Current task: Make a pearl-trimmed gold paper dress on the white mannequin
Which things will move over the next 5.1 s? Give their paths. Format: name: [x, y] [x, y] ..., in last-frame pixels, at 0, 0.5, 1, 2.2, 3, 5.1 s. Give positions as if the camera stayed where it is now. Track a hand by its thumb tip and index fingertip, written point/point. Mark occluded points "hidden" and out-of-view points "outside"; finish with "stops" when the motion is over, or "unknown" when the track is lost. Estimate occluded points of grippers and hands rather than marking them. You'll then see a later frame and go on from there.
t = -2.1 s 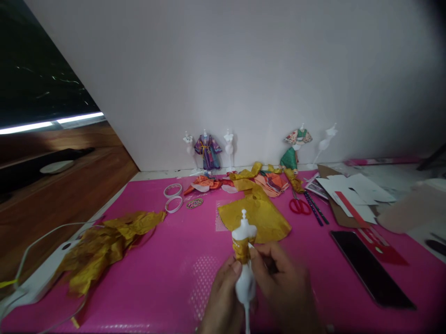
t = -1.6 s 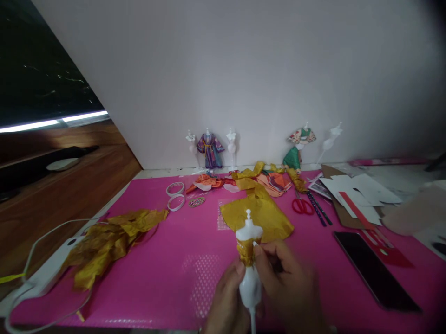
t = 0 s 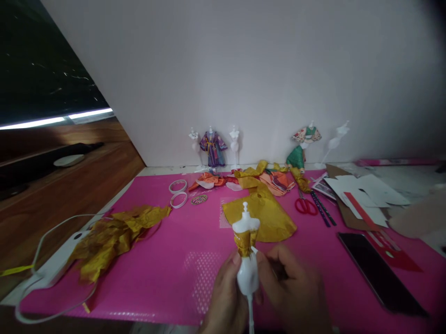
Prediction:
white mannequin with gold pearl-trimmed bodice: [246, 248] [248, 253] [239, 240] [259, 244] [256, 253] [210, 225]
gold paper skirt piece: [263, 213] [263, 213] [263, 213] [263, 213] [263, 213] [271, 242]
small white paper strip: [254, 250] [255, 250] [273, 236] hidden hidden hidden
left hand: [241, 252]/[253, 258] [249, 259]/[252, 250] [238, 246]/[242, 241] [264, 267]/[252, 244] [250, 251]/[257, 252] [204, 222]/[218, 229]
right hand: [260, 254]/[264, 276] [259, 252]/[260, 269] [278, 240]/[277, 253] [268, 263]/[263, 264] [262, 267]/[257, 267] [297, 234]/[289, 235]

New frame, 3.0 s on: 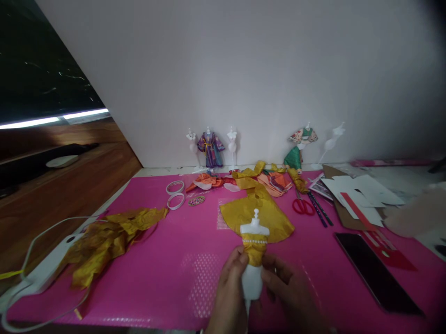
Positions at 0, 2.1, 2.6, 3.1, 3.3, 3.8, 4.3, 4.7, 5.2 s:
white mannequin with gold pearl-trimmed bodice: [254, 255] [207, 226] [199, 238] [148, 241] [133, 245] [124, 253] [153, 267] [155, 270] [154, 275]
gold paper skirt piece: [259, 212] [268, 243] [253, 249] [219, 256] [215, 261] [207, 264] [217, 268] [215, 271] [216, 278]
left hand: [247, 253]/[255, 254] [202, 224]/[215, 230] [196, 233]/[214, 239] [144, 232]/[170, 232] [131, 241]/[156, 238] [124, 250]/[144, 243] [154, 269]/[157, 278] [150, 271]/[166, 274] [146, 278]/[162, 288]
right hand: [259, 269]/[254, 269] [294, 235]/[286, 236] [295, 266]/[288, 247] [283, 272]/[274, 259] [281, 261]/[276, 250] [261, 231]/[261, 216] [283, 247]/[278, 232] [257, 236]/[243, 226] [240, 240]/[232, 224]

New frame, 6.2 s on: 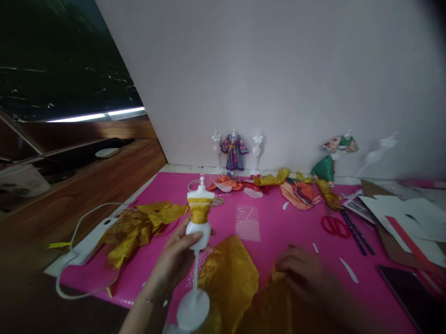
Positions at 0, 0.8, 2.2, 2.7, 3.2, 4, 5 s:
white mannequin with gold pearl-trimmed bodice: [200, 214] [284, 231] [274, 247] [283, 253] [275, 254] [275, 264] [296, 249]
gold paper skirt piece: [247, 297] [286, 302] [289, 301] [290, 305] [290, 308] [297, 317] outside
left hand: [205, 233]/[207, 218] [296, 261]/[290, 245] [286, 278]/[271, 260] [288, 277]/[276, 269] [282, 279]/[269, 267] [279, 291]/[275, 273] [324, 294]/[321, 275]
right hand: [287, 270]/[278, 274] [300, 276]/[292, 274] [286, 278]/[283, 258] [284, 281]/[285, 265] [298, 279]/[312, 287] [303, 279]/[308, 280] outside

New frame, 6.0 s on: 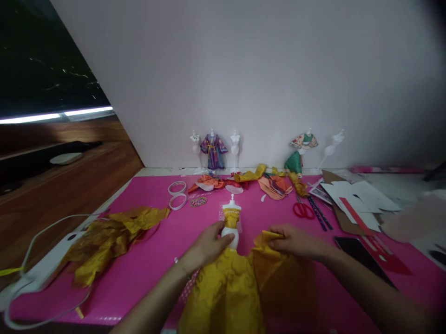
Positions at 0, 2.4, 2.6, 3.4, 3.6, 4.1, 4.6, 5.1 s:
white mannequin with gold pearl-trimmed bodice: [231, 221] [255, 229] stops
gold paper skirt piece: [251, 283] hidden [287, 330] [268, 323] [272, 322] [280, 321] [270, 282] [260, 265]
left hand: [236, 236]/[235, 234] [242, 244]/[239, 225] [256, 325]/[250, 292] [253, 296]/[239, 295] [252, 298]/[235, 293] [245, 310]/[264, 300] [244, 276]/[244, 274] [241, 258]/[247, 250]

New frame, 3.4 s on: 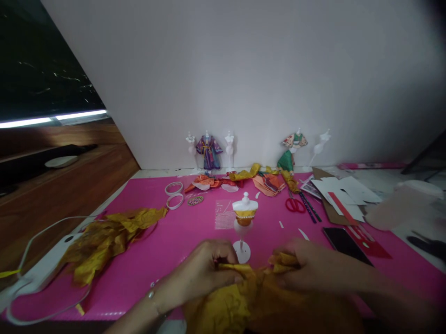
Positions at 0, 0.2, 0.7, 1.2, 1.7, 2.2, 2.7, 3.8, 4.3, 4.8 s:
gold paper skirt piece: [258, 299] [262, 297] [268, 296] [260, 265] [252, 251] [256, 247] [257, 244] [255, 241] stops
left hand: [245, 277]/[232, 278] [244, 278]/[229, 275] [237, 289]/[254, 279] [237, 261]/[237, 260] [235, 245]/[240, 239] [238, 233]/[240, 235] [238, 228]/[235, 231] [241, 223]/[241, 221] [244, 225]/[249, 223] [242, 224]/[246, 223]
right hand: [283, 282]/[292, 280] [292, 281]/[300, 281] [285, 287]/[274, 279] unknown

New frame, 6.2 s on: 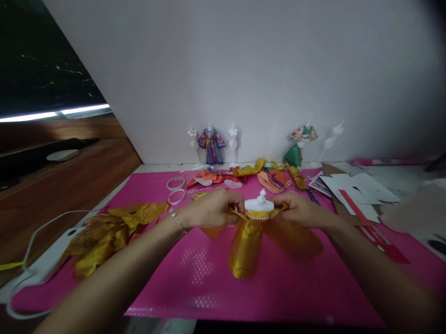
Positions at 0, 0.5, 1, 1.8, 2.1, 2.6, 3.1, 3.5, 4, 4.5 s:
white mannequin with gold pearl-trimmed bodice: [259, 212] [259, 213] [259, 214] [256, 216] [256, 214] [256, 213] [251, 211] [254, 213] [253, 215] [242, 213]
gold paper skirt piece: [252, 239] [252, 240] [252, 240] [249, 242] [250, 239] [251, 241] [253, 242] [254, 245] [251, 250] [251, 263]
left hand: [237, 221]/[241, 220] [243, 227]/[244, 220] [235, 218]/[242, 219] [236, 213]/[243, 216] [236, 213]/[244, 216] [240, 214]/[245, 215] [242, 212]/[247, 204] [243, 215]/[239, 214] [240, 226]/[249, 223] [249, 224]/[247, 217]
right hand: [270, 218]/[260, 215] [269, 218]/[262, 217] [270, 219]/[261, 217] [270, 221]/[258, 219] [267, 220]/[258, 219] [265, 219]/[256, 217] [258, 216]/[245, 212] [259, 217]/[245, 210] [257, 217]/[244, 212] [256, 222]/[254, 228]

